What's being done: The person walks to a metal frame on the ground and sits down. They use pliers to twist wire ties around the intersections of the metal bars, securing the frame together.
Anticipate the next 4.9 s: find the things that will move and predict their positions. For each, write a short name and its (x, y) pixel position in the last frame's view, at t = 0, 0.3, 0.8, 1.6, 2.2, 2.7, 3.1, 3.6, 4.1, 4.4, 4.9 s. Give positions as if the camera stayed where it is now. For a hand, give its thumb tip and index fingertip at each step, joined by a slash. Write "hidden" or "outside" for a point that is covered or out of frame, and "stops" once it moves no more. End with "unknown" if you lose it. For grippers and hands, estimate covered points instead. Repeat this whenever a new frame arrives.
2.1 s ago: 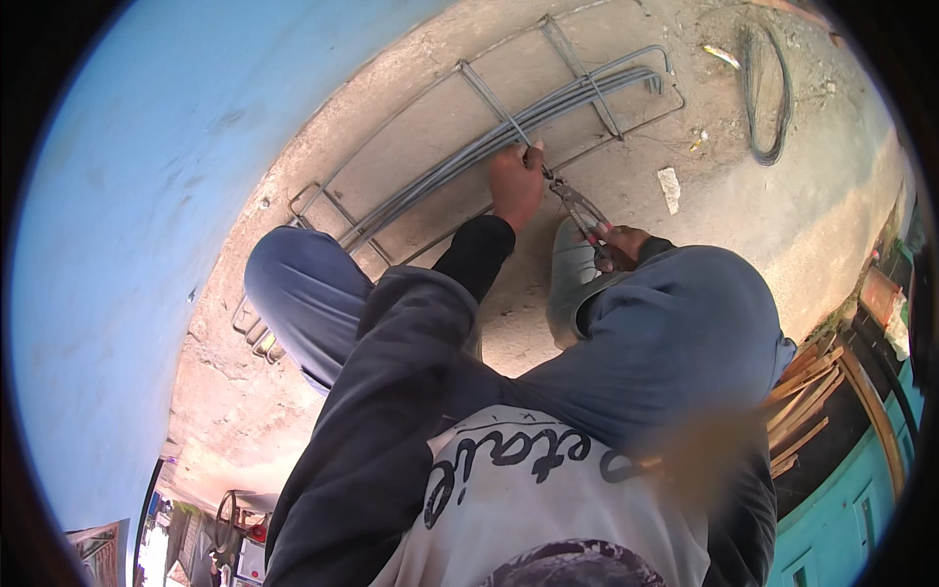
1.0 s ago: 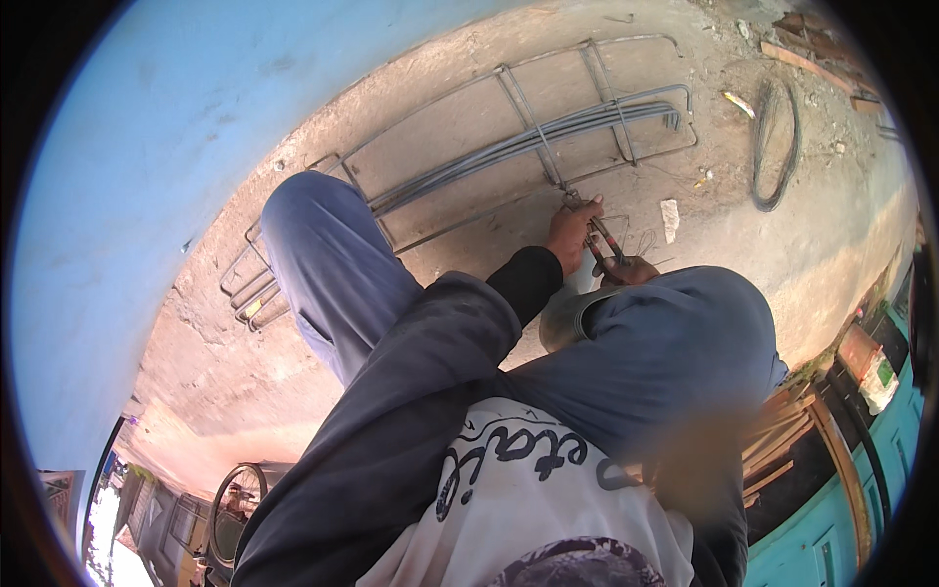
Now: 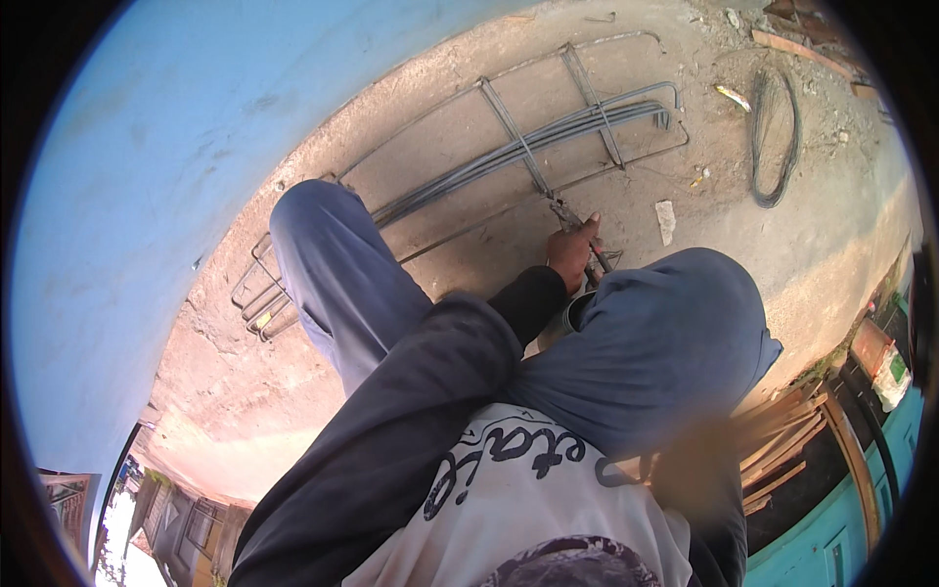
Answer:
metal pliers with red-marked handles: (584, 239) (586, 236) (586, 231) (620, 247) (639, 215) stops
short piece of thin tie wire: hidden hidden hidden hidden (608, 188) (572, 166) (547, 145) (530, 140) (521, 139) (520, 145) (524, 148)
left hand: (600, 218)/(595, 240) (601, 221)/(595, 237) (596, 237)/(581, 253) (615, 234)/(614, 242) (613, 221)/(604, 208) (545, 168)/(533, 164) (521, 132)/(516, 117) (521, 121)/(515, 118) (512, 123)/(508, 123) (509, 138)/(516, 140) (526, 176)/(520, 158)
right hand: (621, 278)/(620, 275) (631, 279)/(634, 273) (647, 283)/(651, 276) (668, 266)/(671, 260) (630, 177)/(621, 181) (585, 170)/(579, 170) (555, 156)/(540, 146) (534, 151)/(529, 148) (527, 145)/(527, 144) (525, 150)/(528, 144) (522, 148)/(534, 149)

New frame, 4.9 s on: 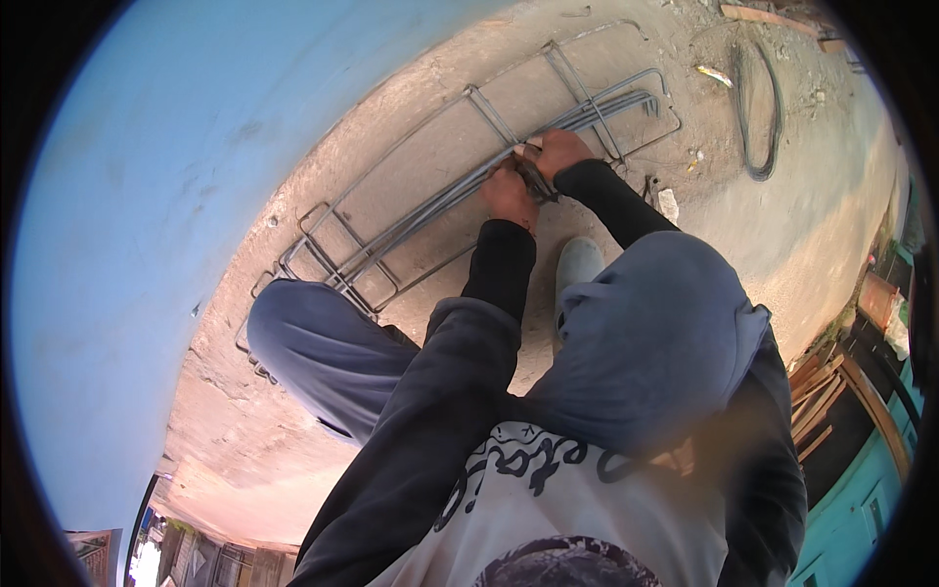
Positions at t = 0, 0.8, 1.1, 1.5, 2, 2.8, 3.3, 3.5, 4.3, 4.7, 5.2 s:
metal pliers with red-marked handles: (650, 194) (650, 194) (650, 194) (650, 194) (650, 194) (650, 194) (650, 194) (650, 194) (667, 207) (567, 120) (536, 133)
short piece of thin tie wire: (519, 154) (523, 153) (518, 151) (519, 150) (531, 150) (528, 141) (549, 146) (551, 157) (551, 157) (551, 157) hidden
left hand: (526, 182)/(518, 165) (514, 168)/(511, 158) (513, 154)/(512, 141) (514, 160)/(511, 141) (523, 155)/(516, 148) (536, 149)/(521, 145) (528, 152)/(516, 148) (523, 159)/(516, 149) (464, 164)/(443, 106) (462, 157)/(451, 102) (464, 156)/(453, 101)
right hand: (519, 153)/(531, 154) (525, 150)/(541, 156) (527, 150)/(541, 154) (525, 150)/(541, 149) (556, 158)/(564, 156) (539, 118)/(551, 118) (574, 86)/(569, 93) (666, 141)/(668, 138) (667, 222)/(659, 201) (626, 122)/(595, 103) (594, 132)/(565, 109)

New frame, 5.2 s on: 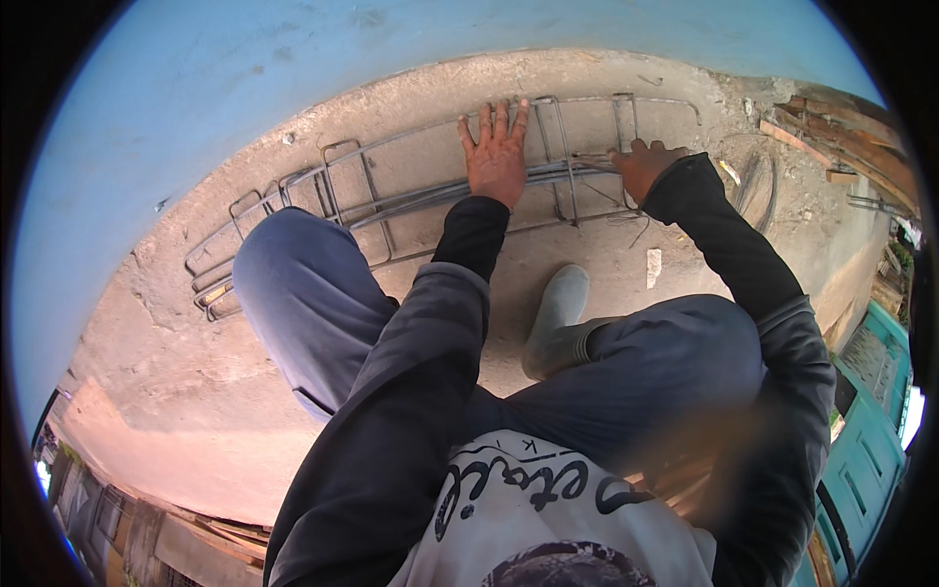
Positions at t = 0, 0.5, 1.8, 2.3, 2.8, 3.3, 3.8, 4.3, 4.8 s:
metal pliers with red-marked handles: (602, 163) (599, 169) (612, 173) (618, 179) (626, 185) (640, 207) (627, 173) (616, 178) (625, 168)
left hand: (505, 154)/(524, 102) (509, 153)/(526, 100) (515, 158)/(525, 99) (510, 150)/(520, 99) (571, 146)/(604, 163) (593, 153)/(611, 155) (593, 150)/(614, 155) (577, 148)/(612, 146) (581, 143)/(617, 164)
right hand: (637, 182)/(617, 153) (632, 183)/(622, 159) (636, 192)/(644, 172) (638, 200)/(642, 180) (628, 181)/(644, 209) (637, 186)/(644, 217) (646, 192)/(672, 204) (662, 185)/(656, 156) (639, 191)/(657, 196)

